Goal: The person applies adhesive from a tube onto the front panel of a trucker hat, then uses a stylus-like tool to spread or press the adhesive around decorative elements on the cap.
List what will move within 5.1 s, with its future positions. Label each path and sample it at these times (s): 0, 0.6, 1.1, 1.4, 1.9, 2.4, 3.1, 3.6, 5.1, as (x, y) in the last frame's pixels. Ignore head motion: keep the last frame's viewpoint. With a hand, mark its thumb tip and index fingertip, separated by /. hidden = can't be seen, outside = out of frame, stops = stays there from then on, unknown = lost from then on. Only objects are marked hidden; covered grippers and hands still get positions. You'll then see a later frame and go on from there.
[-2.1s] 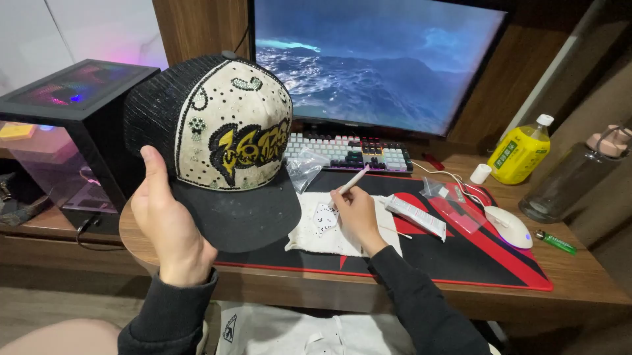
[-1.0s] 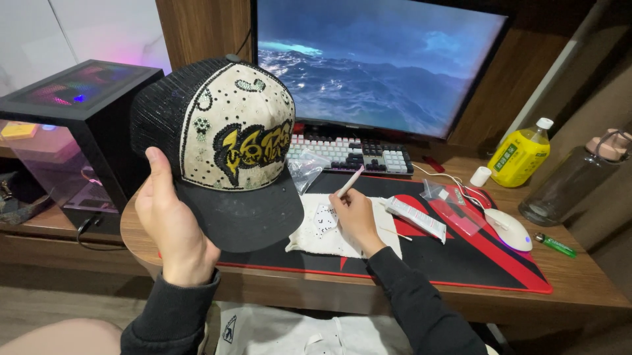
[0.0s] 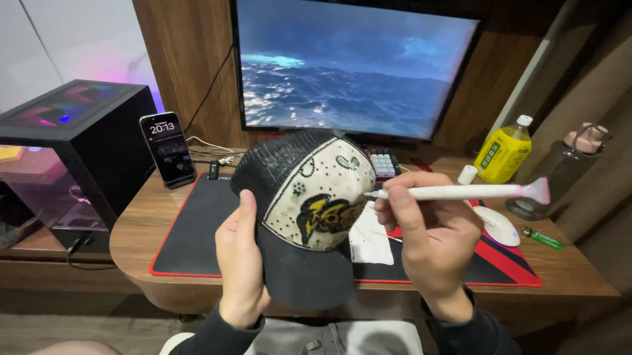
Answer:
black and cream trucker hat: (304, 215) (316, 224) (321, 232) (317, 231) (306, 228) (311, 221) (325, 221) (327, 226) (336, 237)
white stylus tool with pink end: (456, 192) (467, 194) (453, 194) (440, 195) (411, 201) (408, 184) (444, 172) (483, 181) (477, 190)
left hand: (245, 192)/(277, 206) (260, 199)/(278, 235) (267, 202)/(296, 220) (262, 202)/(294, 216) (252, 203)/(283, 207) (248, 206)/(277, 207) (258, 200)/(290, 202) (258, 193)/(290, 193) (275, 202)/(306, 196)
right hand: (397, 186)/(391, 189) (402, 188)/(395, 192) (390, 190)/(386, 193) (378, 190)/(376, 195) (355, 202)/(353, 200) (360, 191)/(356, 196) (401, 180)/(393, 189) (427, 186)/(419, 195) (412, 184)/(408, 194)

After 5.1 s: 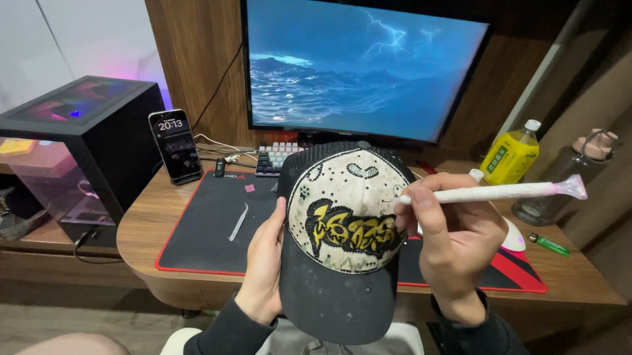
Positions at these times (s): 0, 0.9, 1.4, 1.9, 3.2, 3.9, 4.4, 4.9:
black and cream trucker hat: (342, 237) (341, 237) (342, 236) (330, 223) (332, 218) (370, 241) (360, 274) (201, 166)
white stylus tool with pink end: (486, 193) (479, 198) (489, 189) (465, 181) (420, 175) (435, 180) (391, 196) (383, 178)
left hand: (282, 201)/(313, 195) (281, 200)/(312, 197) (283, 200)/(316, 198) (275, 203)/(304, 203) (273, 200)/(285, 224) (315, 221)/(328, 223) (347, 245)/(361, 265) (167, 151)/(189, 157)
right hand: (421, 186)/(415, 196) (412, 188)/(407, 196) (425, 184)/(417, 191) (416, 164)/(408, 157) (395, 170)/(401, 150) (404, 192)/(410, 173) (358, 201)/(351, 183) (362, 181)/(359, 187)

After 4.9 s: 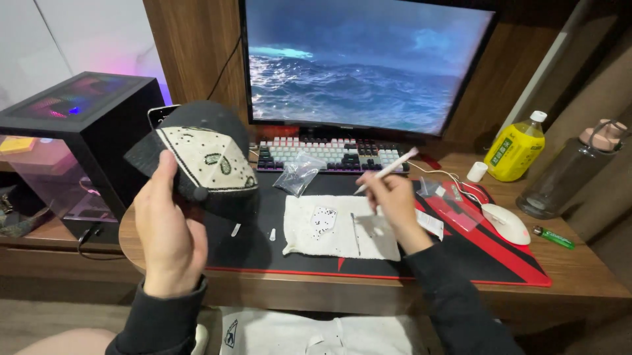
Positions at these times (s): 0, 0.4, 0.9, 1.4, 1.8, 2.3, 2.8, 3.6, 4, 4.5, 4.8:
black and cream trucker hat: (199, 162) (200, 166) (206, 168) (251, 164) (321, 197) (318, 198) (319, 206) (311, 196) (332, 203) (338, 242) (339, 244)
white stylus tool with pink end: (386, 172) (357, 192) (355, 208) (346, 225) hidden hidden hidden hidden hidden hidden hidden
white adhesive tube: (427, 222) (427, 222) (427, 222) (427, 222) (409, 210) (456, 146) (535, 148) (452, 194) (510, 178) (468, 189) (461, 198)
left hand: (165, 147)/(188, 153) (163, 142)/(182, 159) (167, 147)/(191, 154) (202, 155)/(236, 151) (256, 178)/(292, 168) (247, 179)/(285, 170) (253, 182)/(302, 174) (303, 230)/(299, 191) (290, 244)/(296, 202) (303, 264)/(315, 250) (311, 273)/(307, 264)
right hand: (365, 175)/(362, 181) (339, 198)/(340, 197) (345, 202)/(338, 195) (403, 205)/(399, 181) (403, 220)/(398, 200) (458, 145)/(463, 127) (505, 133)/(534, 106) (412, 189)/(405, 164) (465, 180)/(446, 166) (384, 200)/(391, 191) (378, 202)/(387, 199)

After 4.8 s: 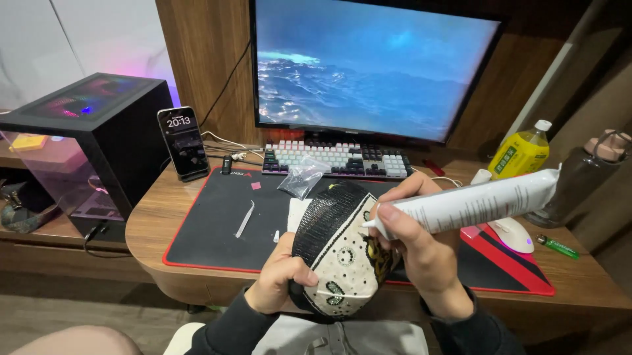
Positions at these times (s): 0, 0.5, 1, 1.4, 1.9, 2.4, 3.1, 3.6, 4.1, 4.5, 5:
white adhesive tube: (464, 205) (461, 211) (454, 212) (454, 213) (467, 200) (451, 214) (474, 209) (461, 208) (460, 208) (466, 203) (483, 195)
left hand: (313, 277)/(310, 268) (314, 276)/(311, 267) (314, 276)/(323, 262) (313, 275)/(324, 260) (315, 277)/(330, 259) (315, 276)/(328, 262) (313, 272)/(323, 260) (313, 271)/(336, 247) stops
right hand: (381, 208)/(391, 206) (378, 214)/(386, 210) (372, 218)/(384, 215) (370, 218)/(381, 216) (399, 206)/(403, 204) (371, 220)/(385, 218) (392, 213)/(403, 211) (377, 213)/(392, 211) (375, 217)/(392, 215) (383, 213)/(396, 211) (404, 198)/(412, 197)

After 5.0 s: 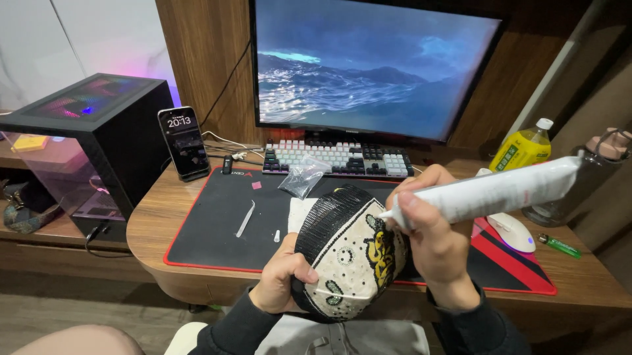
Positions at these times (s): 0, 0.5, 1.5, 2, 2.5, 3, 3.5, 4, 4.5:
white adhesive tube: (484, 194) (463, 206) (475, 201) (466, 203) (507, 195) (482, 197) (505, 194) (481, 197) (488, 194)
right hand: (404, 197)/(413, 196) (377, 206)/(391, 205) (384, 210)/(399, 208) (377, 211)/(391, 209) (413, 197)/(423, 197) (387, 195)/(404, 197) (408, 189)/(423, 192) (384, 196)/(405, 201) (391, 192)/(408, 198)

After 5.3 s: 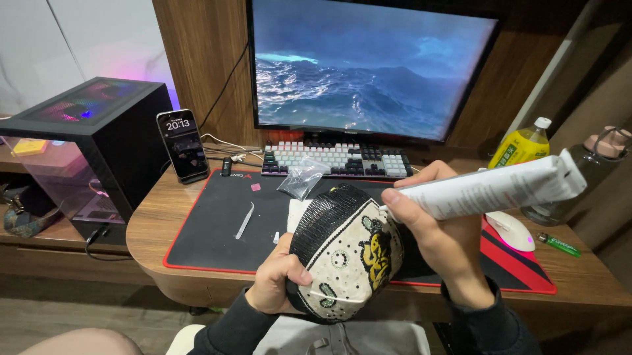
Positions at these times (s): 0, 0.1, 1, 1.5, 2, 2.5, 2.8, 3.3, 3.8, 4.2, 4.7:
black and cream trucker hat: (346, 252) (346, 253) (345, 253) (344, 252) (344, 252) (359, 257) (349, 243) (224, 169) stops
white adhesive tube: (484, 190) (486, 189) (476, 199) (464, 201) (464, 199) (556, 179) (560, 164) (416, 174) (444, 189) (430, 189) (406, 209)
left hand: (306, 274)/(331, 248) (307, 274)/(332, 247) (304, 271)/(330, 242) (303, 271)/(323, 248) (305, 272)/(330, 243) (290, 257)/(314, 240) (261, 234)/(273, 227) (168, 189)/(176, 154) (171, 186)/(182, 151) stops
right hand: (388, 193)/(405, 195) (390, 191)/(406, 196) (382, 212)/(396, 208) (373, 218)/(390, 216) (373, 213)/(390, 211) (520, 164)/(494, 171) (599, 157)/(514, 169) (417, 201)/(434, 138) (429, 176)/(435, 169) (415, 186)/(423, 175) (392, 205)/(387, 195)

